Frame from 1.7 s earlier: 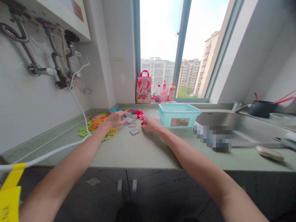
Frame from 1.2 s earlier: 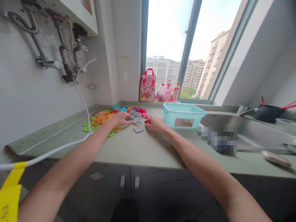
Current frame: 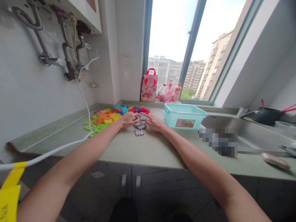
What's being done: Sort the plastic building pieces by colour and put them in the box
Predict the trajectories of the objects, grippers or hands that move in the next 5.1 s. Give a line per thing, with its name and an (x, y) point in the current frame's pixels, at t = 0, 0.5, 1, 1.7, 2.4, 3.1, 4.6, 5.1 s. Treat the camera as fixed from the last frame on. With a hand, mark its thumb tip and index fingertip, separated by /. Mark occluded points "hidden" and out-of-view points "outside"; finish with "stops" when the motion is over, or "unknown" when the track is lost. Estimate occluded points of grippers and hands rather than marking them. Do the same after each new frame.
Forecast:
right hand: (146, 121)/(143, 115) (146, 122)/(142, 119) (146, 121)/(142, 115) (208, 136)/(220, 123) (208, 138)/(217, 127) (225, 136)/(216, 135) (213, 136)/(216, 130) (207, 137)/(215, 130)

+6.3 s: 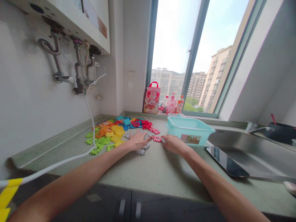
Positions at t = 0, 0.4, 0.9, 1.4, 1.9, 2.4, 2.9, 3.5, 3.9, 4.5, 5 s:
stack of grey building pieces: (147, 141) (144, 141) (147, 145) stops
left hand: (152, 137)/(147, 134) (141, 134)/(142, 131) (146, 135)/(148, 131) (147, 136)/(149, 136) (149, 142)/(151, 134) (143, 136)/(145, 135) (139, 145)/(140, 141) (137, 138)/(140, 137) (137, 137)/(138, 135) stops
right hand: (164, 143)/(160, 139) (158, 145)/(164, 145) (154, 145)/(157, 145) (158, 138)/(156, 137) (157, 139)/(152, 139) (160, 153)/(161, 145) (164, 150)/(161, 139) (159, 146)/(155, 136) (162, 142)/(157, 134) (159, 145)/(154, 138) (158, 147)/(152, 139)

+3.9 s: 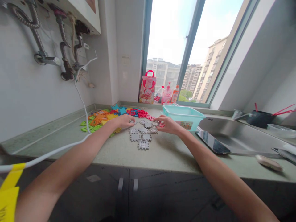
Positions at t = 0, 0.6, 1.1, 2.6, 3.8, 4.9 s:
left hand: (134, 125)/(135, 123) (134, 125)/(135, 123) (132, 124)/(133, 123) (133, 123)/(135, 123) (137, 127)/(135, 124) (140, 131)/(140, 126)
right hand: (157, 128)/(153, 122) (154, 131)/(150, 125) (153, 133)/(148, 126) (154, 129)/(151, 125) (155, 130)/(153, 128) (154, 124)/(151, 125)

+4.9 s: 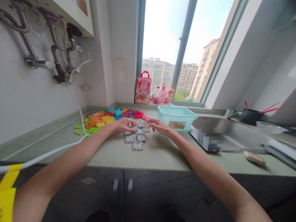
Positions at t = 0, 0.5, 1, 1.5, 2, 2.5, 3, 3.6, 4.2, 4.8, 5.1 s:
left hand: (135, 132)/(135, 128) (136, 132)/(136, 127) (134, 129)/(134, 126) (130, 128)/(128, 124) (133, 129)/(131, 125) (130, 130)/(128, 126) (127, 143)/(130, 134) (133, 137)/(134, 130) (131, 135)/(133, 130) (136, 138)/(138, 131) (138, 139)/(142, 126)
right hand: (148, 125)/(146, 126) (148, 133)/(146, 130) (149, 133)/(148, 130) (150, 129)/(149, 125) (143, 139)/(140, 133) (144, 140)/(141, 133) (143, 135)/(142, 130) (146, 137)/(144, 131) (145, 133)/(143, 127) (142, 134)/(140, 128) (140, 137)/(139, 130)

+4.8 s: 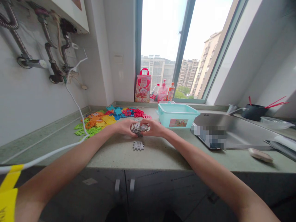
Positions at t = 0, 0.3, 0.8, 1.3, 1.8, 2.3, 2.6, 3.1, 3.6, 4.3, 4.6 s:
stack of grey building pieces: (140, 128) (139, 127) (141, 131) (143, 129) (167, 104) (167, 108) (169, 108) hidden hidden hidden hidden
small bunch of grey building pieces: hidden hidden (137, 120) (137, 120) (137, 120) (137, 120) (148, 124) (147, 125) (142, 129) (143, 129) (146, 129)
left hand: (137, 137)/(138, 130) (138, 138)/(142, 125) (129, 115)/(132, 114) (132, 117)/(135, 116) (142, 128)/(143, 120) (145, 128)/(145, 122) (149, 128)/(150, 122) (150, 131)/(152, 123) (141, 128)/(146, 124) (133, 127)/(136, 121) (138, 132)/(143, 124)
right hand: (142, 133)/(140, 127) (140, 136)/(139, 129) (141, 137)/(140, 129) (143, 137)/(141, 128) (165, 109)/(167, 102) (166, 110)/(169, 106) (165, 110)/(170, 109) (166, 109)/(166, 108) (147, 129)/(144, 124) (148, 131)/(148, 127) (148, 132)/(148, 126)

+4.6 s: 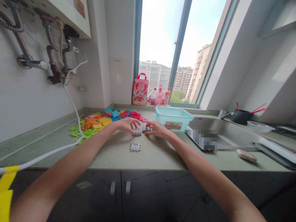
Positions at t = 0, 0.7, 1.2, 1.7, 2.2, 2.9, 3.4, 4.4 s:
small bunch of grey building pieces: (143, 131) (141, 130) (142, 131) (142, 131) (135, 126) (143, 130) stops
grey square building piece: (135, 147) (135, 147) (135, 147) (135, 147) (134, 147) (146, 129) (145, 131) hidden
left hand: (135, 134)/(140, 126) (135, 135)/(137, 130) (135, 135)/(137, 130) (139, 137)/(143, 129) (135, 131)/(137, 123) (142, 138)/(146, 128) (141, 137)/(146, 128) (140, 137)/(144, 126)
right hand: (145, 134)/(146, 129) (144, 131)/(145, 126) (147, 134)/(147, 130) (143, 135)/(142, 131) (137, 153)/(135, 144) (146, 134)/(144, 128) (145, 138)/(143, 131) (148, 136)/(143, 128)

